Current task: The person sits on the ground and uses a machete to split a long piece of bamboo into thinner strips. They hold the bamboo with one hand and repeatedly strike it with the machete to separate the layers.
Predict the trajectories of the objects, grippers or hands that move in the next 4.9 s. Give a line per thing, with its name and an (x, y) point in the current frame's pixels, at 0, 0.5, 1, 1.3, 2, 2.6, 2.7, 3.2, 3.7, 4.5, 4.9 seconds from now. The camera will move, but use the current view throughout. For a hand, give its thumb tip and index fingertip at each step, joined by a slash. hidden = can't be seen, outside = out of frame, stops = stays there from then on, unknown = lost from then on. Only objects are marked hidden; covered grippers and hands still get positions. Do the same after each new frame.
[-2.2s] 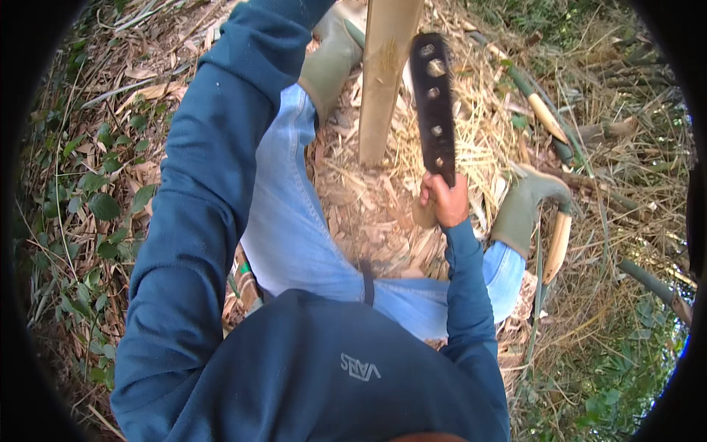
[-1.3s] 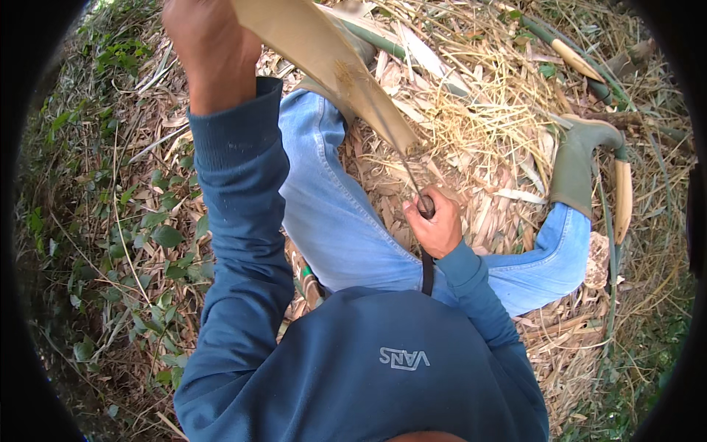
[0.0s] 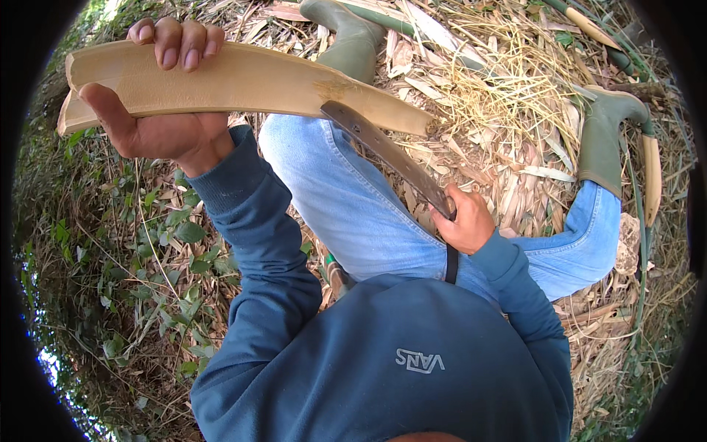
split bamboo piece: (276, 84) (271, 83) (278, 62) (305, 51) (306, 48) (295, 47) (299, 51) (287, 51) (287, 63) (293, 50) (298, 42)
dark machete with holes: (395, 161) (377, 157) (425, 132) (412, 155) (461, 162) (428, 143) (464, 175) (416, 148) (452, 180) (417, 148) (424, 142)
left hand: (77, 125)/(131, 47) (80, 105)/(141, 40) (82, 79)/(154, 10) (98, 31)/outside unknown
right hand: (432, 214)/(442, 202) (411, 210)/(424, 209) (433, 201)/(442, 200) (441, 215)/(450, 211) (432, 197)/(440, 201) (434, 205)/(440, 206) (433, 206)/(439, 208) (432, 197)/(442, 199) (432, 213)/(437, 208) (437, 195)/(443, 193) (442, 197)/(448, 195)

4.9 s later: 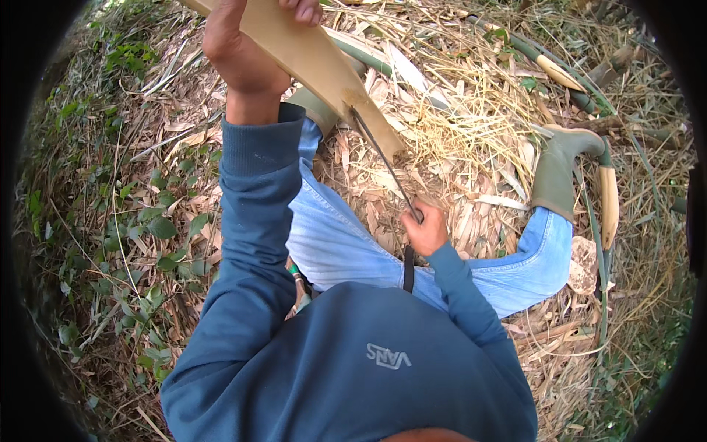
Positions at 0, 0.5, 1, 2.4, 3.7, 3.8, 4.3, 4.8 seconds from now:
split bamboo piece: (318, 64) (323, 75) (319, 66) (310, 68) (321, 67) (318, 72) (334, 68) (331, 67)
dark machete with holes: (391, 170) (407, 190) (388, 169) (380, 175) (385, 171) (393, 176) stops

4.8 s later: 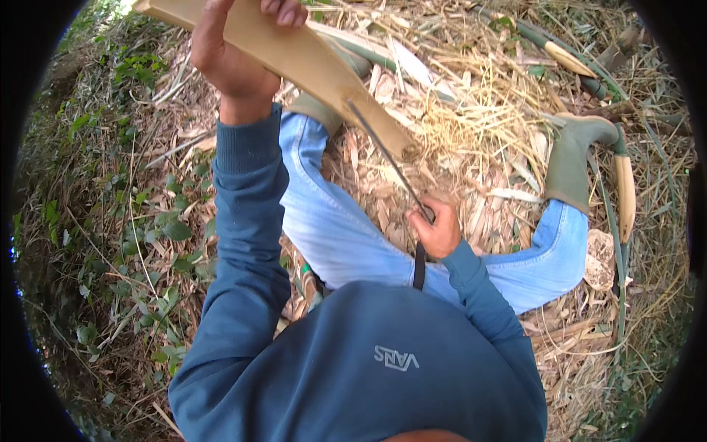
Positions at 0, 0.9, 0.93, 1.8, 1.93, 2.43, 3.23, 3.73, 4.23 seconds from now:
split bamboo piece: (312, 66) (317, 59) (309, 58) (313, 65) (312, 61) (328, 58) (330, 56) (322, 61) (328, 56)
dark machete with holes: (398, 170) (390, 161) (387, 161) (402, 193) (388, 167) (419, 187) (395, 158) (401, 173) (390, 161)
right hand: (412, 207)/(420, 214) (409, 206)/(418, 207) (410, 206)/(419, 208) (402, 217)/(409, 214) (406, 205)/(414, 205) (406, 212)/(410, 215) (408, 200)/(416, 203) (403, 222)/(409, 220) (405, 203)/(413, 204)

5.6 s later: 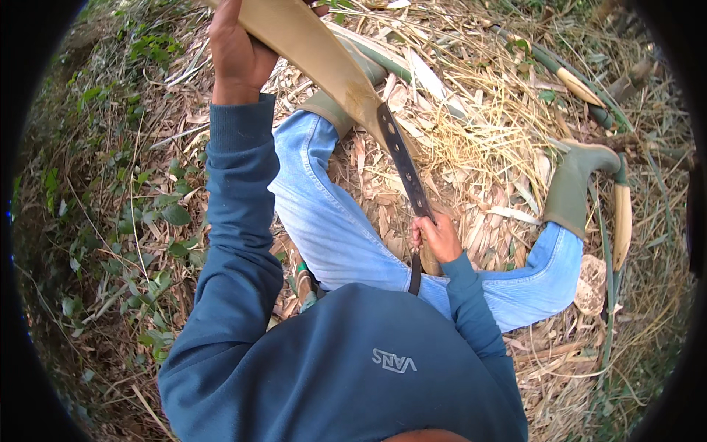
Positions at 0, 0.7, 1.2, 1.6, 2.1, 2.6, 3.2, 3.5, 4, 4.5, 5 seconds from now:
split bamboo piece: (335, 69) (350, 67) (369, 54) (370, 56) (364, 58) (364, 53) (359, 57) (358, 51) (320, 71) (264, 128) (261, 146)
dark machete with holes: (408, 175) (441, 153) (455, 133) (467, 142) (434, 140) (463, 142) (447, 134) (441, 133) (437, 163) (388, 204) (356, 216)
left hand: outside outside outside outside outside outside outside outside outside (131, 97)/(183, 60) (125, 152)/(165, 115)
right hand: (418, 218)/(414, 227) (436, 199)/(438, 207) (443, 185)/(443, 196) (441, 186)/(439, 196) (433, 182)/(436, 190) (434, 182)/(431, 191) (430, 178)/(427, 186) (434, 177)/(433, 186) (434, 228)/(437, 225) (401, 248)/(411, 245) (392, 249)/(399, 241)

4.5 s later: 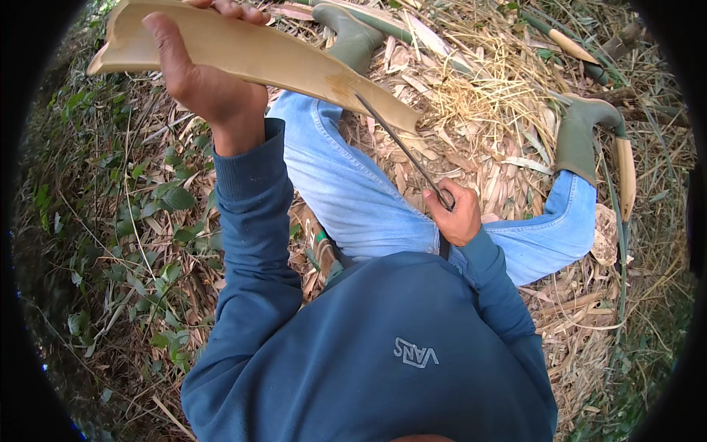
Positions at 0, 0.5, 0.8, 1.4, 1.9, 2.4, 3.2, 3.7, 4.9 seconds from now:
split bamboo piece: (293, 64) (283, 91) (285, 87) (290, 93) (283, 94) (282, 90) (247, 63) (257, 33) (283, 32)
dark machete with holes: (410, 156) (378, 170) (381, 163) (384, 154) (374, 181) (374, 156) (402, 148) (411, 138) (400, 141)
left hand: (140, 35)/(200, 1) (125, 109)/(173, 63) (124, 100)/(172, 55) (129, 101)/(174, 62) (132, 98)/(173, 65) (135, 92)/(175, 59) (171, 54)/(224, 32) (214, 2)/outside outside
right hand: (428, 200)/(437, 196) (420, 201)/(426, 192) (425, 193)/(432, 185) (425, 190)/(431, 183) (418, 187)/(423, 180) (421, 187)/(427, 185) (422, 177)/(431, 179) (419, 181)/(425, 188) (431, 199)/(441, 192)

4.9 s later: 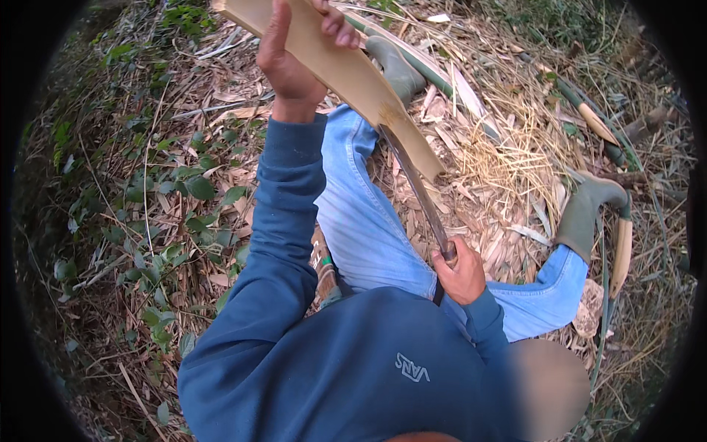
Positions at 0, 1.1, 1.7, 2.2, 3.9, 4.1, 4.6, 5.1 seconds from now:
split bamboo piece: (351, 75) (390, 96) (393, 89) (412, 86) hidden (415, 67) (407, 75) (420, 70)
dark machete with holes: (421, 194) (433, 212) (415, 214) (449, 209) (431, 190) (436, 203) (417, 195) (444, 201)
left hand: (259, 2)/(315, 2) (275, 10)/(354, 8) (280, 5)/(354, 4) outside unknown
right hand: (436, 254)/(445, 249) (442, 279)/(454, 277) (420, 284)/(434, 277) (446, 277)/(457, 280) (419, 239)/(430, 243) (420, 276)/(439, 270) (411, 260)/(429, 261) (428, 264)/(442, 266)

